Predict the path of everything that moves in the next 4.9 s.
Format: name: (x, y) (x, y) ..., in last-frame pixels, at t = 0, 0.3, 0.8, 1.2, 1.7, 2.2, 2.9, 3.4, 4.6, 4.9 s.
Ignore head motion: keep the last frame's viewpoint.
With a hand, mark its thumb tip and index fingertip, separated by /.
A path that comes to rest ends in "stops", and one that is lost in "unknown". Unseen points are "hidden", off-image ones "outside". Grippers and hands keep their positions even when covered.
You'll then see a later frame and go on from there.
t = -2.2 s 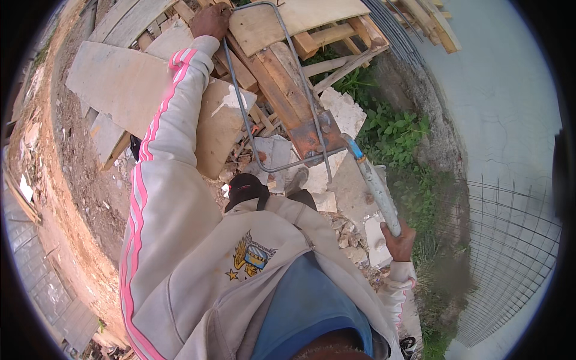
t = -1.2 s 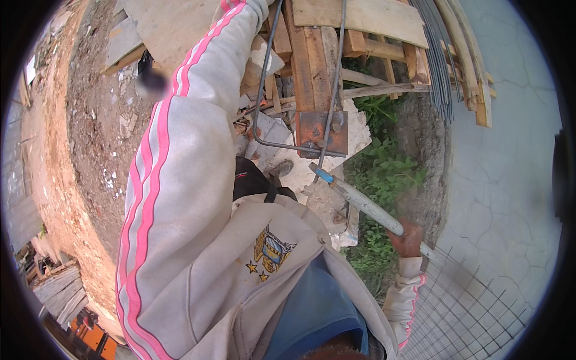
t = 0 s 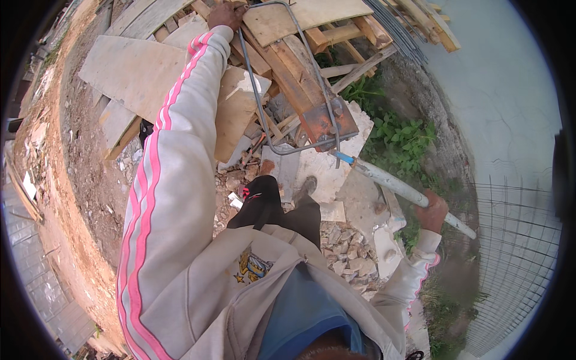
rectangular bent rebar stirrup: (290, 79) (298, 78) (311, 75) (310, 78) (302, 74) (296, 70) (309, 73) stops
long pale bending pipe with blue tip: (400, 189) (381, 213) (363, 228) (353, 224) (344, 211) (348, 228) (364, 229) (360, 233) (322, 249) (317, 249)
left hand: (243, 8)/(237, 4) (249, 6)/(244, 1) (258, 4)/outside (257, 7)/(259, 4) (251, 6)/(252, 4) (252, 4)/(252, 2) (257, 7)/(257, 4) (259, 7)/(259, 3) (264, 7)/(265, 3) (263, 3)/outside
right hand: (416, 199)/(422, 199) (383, 230)/(392, 229) (347, 248)/(356, 250) (334, 248)/(343, 249) (323, 265)/(336, 259) (331, 309)/(337, 311) (341, 298)/(351, 299) (332, 304)/(340, 305) (250, 311)/(258, 315) (243, 316)/(245, 321)

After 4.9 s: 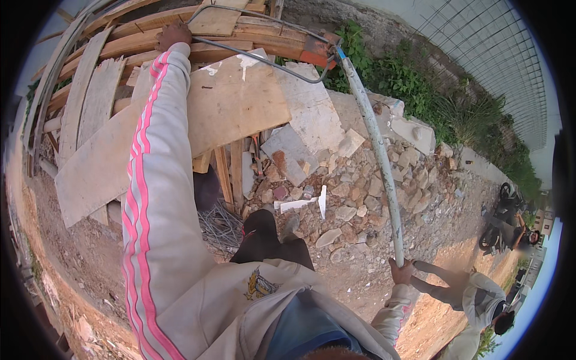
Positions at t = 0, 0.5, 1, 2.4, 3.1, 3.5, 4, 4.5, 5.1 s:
rectangular bent rebar stirrup: (261, 43) (270, 38) (275, 33) (256, 63) outside (292, 52) (296, 87) (293, 103) (282, 96)
long pale bending pipe with blue tip: (382, 157) (381, 182) (338, 202) (366, 56) (367, 25) (358, 26) (359, 20) (351, 35) (349, 36)
left hand: (184, 25)/(179, 23) (191, 22)/(186, 20) (194, 20)/(192, 19) (176, 39)/(166, 44) outside (108, 70)/(163, 49) (211, 153)/(215, 154) (227, 169)/(230, 175) (210, 158)/(210, 164)
right hand: (389, 260)/(395, 263) (373, 292)/(379, 294) (305, 307)/(309, 314) (350, 72)/(354, 75) (359, 44)/(362, 46) (359, 48)/(360, 47) (358, 45)/(358, 40) (350, 59)/(352, 57) (349, 65)/(350, 62)

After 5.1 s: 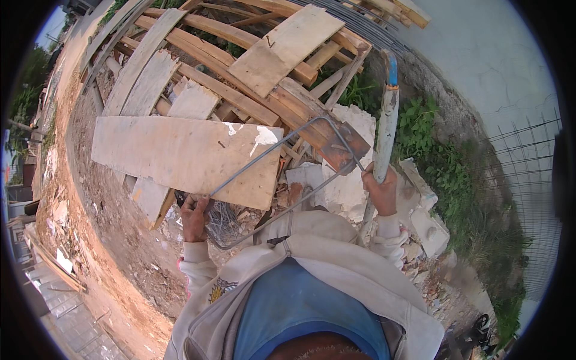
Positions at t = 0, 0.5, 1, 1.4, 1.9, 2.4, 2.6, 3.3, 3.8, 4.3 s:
rectangular bent rebar stirrup: (279, 180) (284, 181) (284, 176) (274, 176) (275, 180) (277, 176) (277, 176) (277, 166) stops
long pale bending pipe with blue tip: (384, 144) (409, 153) (395, 183) (368, 246) (359, 266) (356, 199) (368, 198) (418, 171) (421, 149) (420, 154)
left hand: (205, 195)/(203, 200) (207, 196)/(206, 208) (211, 188)/(217, 188) (213, 179)/(218, 179) (215, 181)/(221, 183) (206, 185)/(211, 193) (204, 185)/(208, 194) (197, 186)/(204, 185) (201, 189)/(206, 188) (201, 187)/(206, 193)
right hand: (364, 175)/(368, 172) (403, 195)/(409, 183) (395, 224)/(399, 216) (366, 278)/(369, 273) (352, 290)/(354, 286) (366, 225)/(367, 210) (372, 228)/(376, 212) (425, 183)/(431, 178) (431, 156)/(435, 148) (430, 161)/(436, 153)

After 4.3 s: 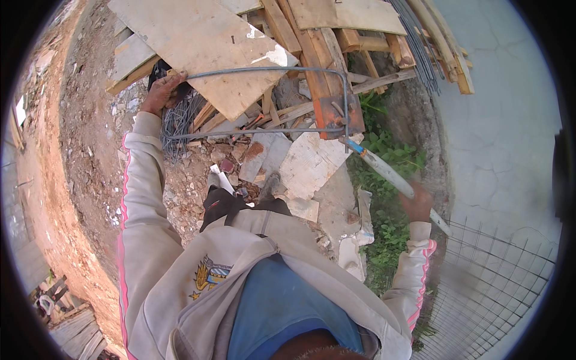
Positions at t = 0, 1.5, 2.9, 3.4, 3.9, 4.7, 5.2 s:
rectangular bent rebar stirrup: (261, 102) (254, 94) (262, 102) (247, 105) (245, 101) (252, 109) (238, 112)
long pale bending pipe with blue tip: (396, 180) (389, 209) (353, 253) (279, 255) (228, 247) (193, 220) (229, 238)
left hand: (181, 73)/(182, 82) (216, 67)/(219, 71) (211, 65)/(210, 73) (215, 74)/(219, 83) (213, 77)/(217, 90) (212, 80)/(218, 88) (203, 80)/(208, 92)
right hand: (401, 192)/(411, 188) (359, 279)/(368, 280) (308, 341)/(317, 344) (206, 311)/(212, 320) (156, 276)/(167, 284) (131, 235)/(135, 238) (155, 256)/(163, 257)

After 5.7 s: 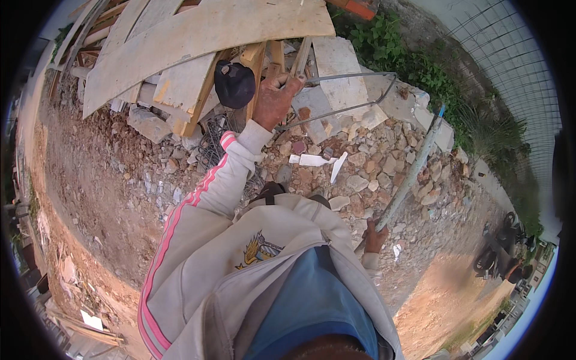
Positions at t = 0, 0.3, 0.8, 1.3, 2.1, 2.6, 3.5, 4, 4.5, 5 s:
rectangular bent rebar stirrup: (337, 97) (265, 155) hidden hidden hidden hidden hidden hidden hidden hidden
long pale bending pipe with blue tip: (409, 175) (356, 204) (356, 209) (347, 193) (344, 177) (388, 189) (396, 189) stops
long white tile shard: (314, 160) (314, 160) (314, 160) (314, 160) (314, 160) (314, 160) (312, 165) (322, 174) (377, 169) (368, 146)
left hand: (304, 83)/(296, 96) (257, 159)/(253, 162) (232, 181)/(225, 177) (272, 98)/(271, 92) (284, 18)/(273, 13) (278, 16)/(270, 11) (301, 164)/(299, 156) (316, 178)/(313, 178) (363, 174)/(360, 176) (336, 176)/(333, 167)
right hand: (369, 220)/(372, 224) (347, 234)/(349, 237) (343, 229)/(345, 233) (346, 212)/(348, 214) (346, 191)/(347, 194) (383, 208)/(386, 207) (416, 208)/(417, 208) (417, 206)/(419, 206) (418, 205)/(419, 205) (415, 208)/(414, 210)

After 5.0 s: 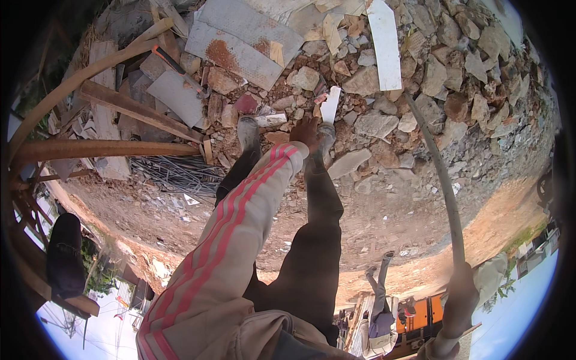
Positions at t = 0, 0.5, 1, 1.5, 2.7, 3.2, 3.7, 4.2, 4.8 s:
small white tile shard: (330, 104) (328, 104) (275, 132) (269, 226) hidden hidden hidden hidden hidden
left hand: (325, 134)/(317, 114) (327, 92)/(324, 88) (261, 155)/(247, 144) (284, 204)/(276, 169) unknown
right hand: (460, 277)/(460, 271) (439, 289)/(447, 278) (457, 266)/(462, 264) (459, 215)/(466, 211) unknown

